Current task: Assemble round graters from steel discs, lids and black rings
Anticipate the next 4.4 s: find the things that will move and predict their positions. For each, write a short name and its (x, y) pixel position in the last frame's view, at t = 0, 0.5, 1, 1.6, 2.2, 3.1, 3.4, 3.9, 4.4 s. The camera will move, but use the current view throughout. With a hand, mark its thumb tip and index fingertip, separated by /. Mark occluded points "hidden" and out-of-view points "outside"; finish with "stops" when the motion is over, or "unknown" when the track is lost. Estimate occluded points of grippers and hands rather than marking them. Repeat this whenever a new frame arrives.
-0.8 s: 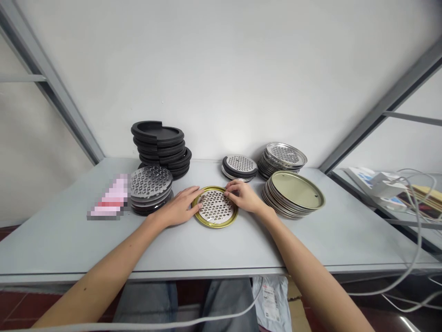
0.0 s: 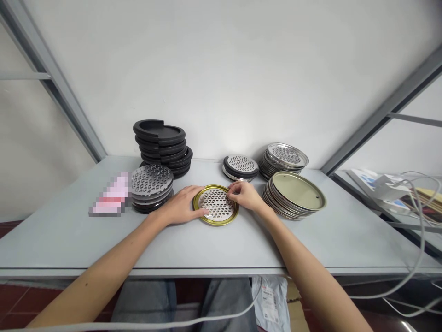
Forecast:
flat perforated steel disc: (216, 205) (217, 204) (220, 202) (223, 199) (215, 188) (150, 171) (151, 171) (154, 174) (149, 176)
left hand: (208, 212)/(208, 189) (209, 219)/(209, 188) (209, 219)/(209, 188) (210, 219)/(209, 186) (216, 215)/(206, 171) (161, 185)/(146, 152) (158, 183)/(148, 151) (162, 183)/(153, 154) (211, 230)/(218, 216)
right hand: (230, 195)/(227, 198) (230, 194)/(228, 196) (233, 192)/(230, 195) (233, 186)/(234, 182) (230, 181)/(232, 171) (234, 177)/(232, 176) (232, 179)/(230, 179) (233, 182)/(231, 178) (230, 186)/(224, 186)

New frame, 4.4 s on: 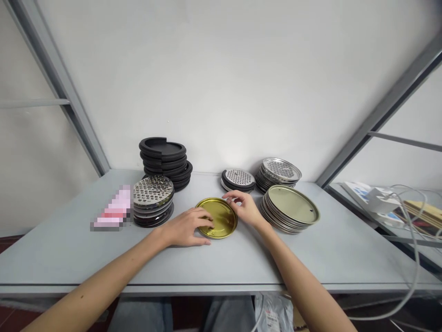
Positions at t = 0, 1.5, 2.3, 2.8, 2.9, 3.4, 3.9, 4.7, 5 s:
gold metal lid: (217, 218) (293, 201) stops
black ring holder: (238, 180) (238, 180) (236, 179) (235, 181) (235, 181) (224, 178) (204, 206) (205, 202) (214, 200)
perforated steel lid: (240, 176) (240, 176) (238, 176) (237, 177) (236, 177) (226, 174) (205, 200) (206, 197) (213, 196)
steel base with perforated disc: hidden hidden (237, 184) (232, 182) (231, 182) (226, 180) (205, 208) (206, 204) (213, 201)
left hand: (210, 244)/(217, 230) (203, 217)/(209, 209) (201, 218)/(205, 213) (201, 218)/(205, 215) (202, 219)/(206, 215) (200, 215)/(206, 205) (199, 214)/(203, 207) (204, 217)/(202, 198) (196, 207)/(201, 195)
right hand: (228, 200)/(222, 199) (289, 216)/(282, 208) (233, 187)/(236, 176) (233, 190)/(233, 181) (233, 190)/(232, 181) (227, 194)/(222, 183) (213, 225)/(203, 216) (221, 212)/(213, 202) (231, 204)/(226, 193)

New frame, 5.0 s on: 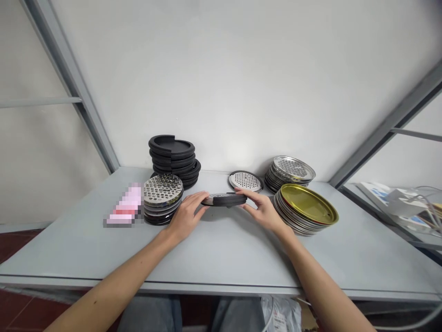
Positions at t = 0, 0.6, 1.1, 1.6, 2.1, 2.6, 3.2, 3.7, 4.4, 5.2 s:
black ring holder: (224, 199) (223, 202) (233, 200) (255, 180) (248, 177) (212, 141) (174, 142) stops
perforated steel lid: (223, 196) (220, 200) (224, 203) (214, 187) (225, 210) stops
steel base with perforated disc: (223, 200) (219, 208) (224, 208) (215, 192) (225, 216) stops
left hand: (206, 206)/(211, 194) (213, 215)/(215, 205) (215, 219)/(218, 203) (199, 203)/(203, 191) (212, 222)/(225, 216) (202, 200)/(211, 197) (157, 145)/(159, 139) (167, 147)/(163, 140) (167, 147)/(162, 138) (165, 147)/(166, 134)
right hand: (242, 204)/(237, 192) (234, 211)/(228, 199) (245, 205)/(240, 191) (265, 190)/(270, 178) (266, 188)/(271, 177) (226, 146)/(228, 136) (193, 146)/(191, 140) (188, 151)/(188, 139) (181, 147)/(183, 138) (198, 147)/(202, 132)

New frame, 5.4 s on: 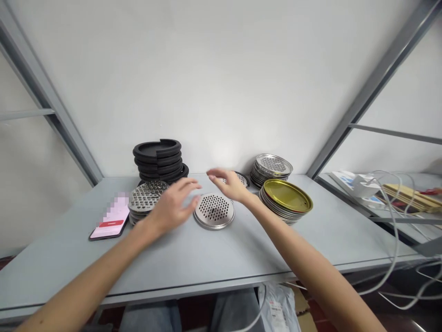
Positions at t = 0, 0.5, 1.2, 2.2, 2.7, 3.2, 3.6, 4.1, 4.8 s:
perforated steel lid: (214, 209) (213, 209) (213, 206) (213, 203) (213, 196) (217, 183) (214, 190) (209, 189) (259, 155)
left hand: (197, 198)/(202, 188) (214, 230)/(200, 190) (212, 224)/(201, 192) (212, 221)/(205, 195) (206, 206)/(203, 190) (207, 208)/(194, 182) (205, 208)/(208, 204) (201, 206)/(206, 203) (202, 208)/(205, 198)
right hand: (210, 176)/(205, 173) (215, 216)/(216, 195) (218, 222)/(214, 199) (218, 213)/(216, 199) (230, 197)/(224, 186) (233, 188)/(232, 189) (230, 190)/(233, 195) (222, 209)/(216, 197) (263, 172)/(258, 173)

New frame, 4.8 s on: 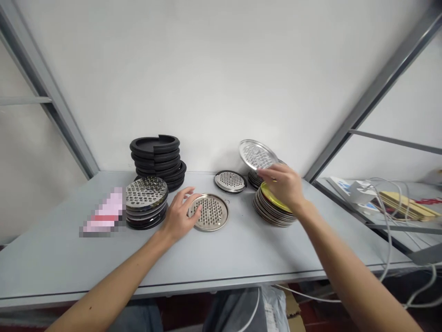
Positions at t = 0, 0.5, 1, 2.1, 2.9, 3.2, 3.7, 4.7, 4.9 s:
perforated steel lid: (258, 156) (271, 161) (271, 164) stops
left hand: (198, 206)/(202, 196) (198, 207)/(204, 202) (198, 206)/(203, 205) (205, 234)/(203, 197) stops
right hand: (262, 173)/(256, 174) (272, 170)/(269, 169) (270, 172)/(269, 171) (218, 206)/(214, 199) (228, 201)/(228, 200) (228, 202)/(226, 201) (226, 199)/(224, 201) (223, 204)/(222, 205) (223, 203)/(222, 205)

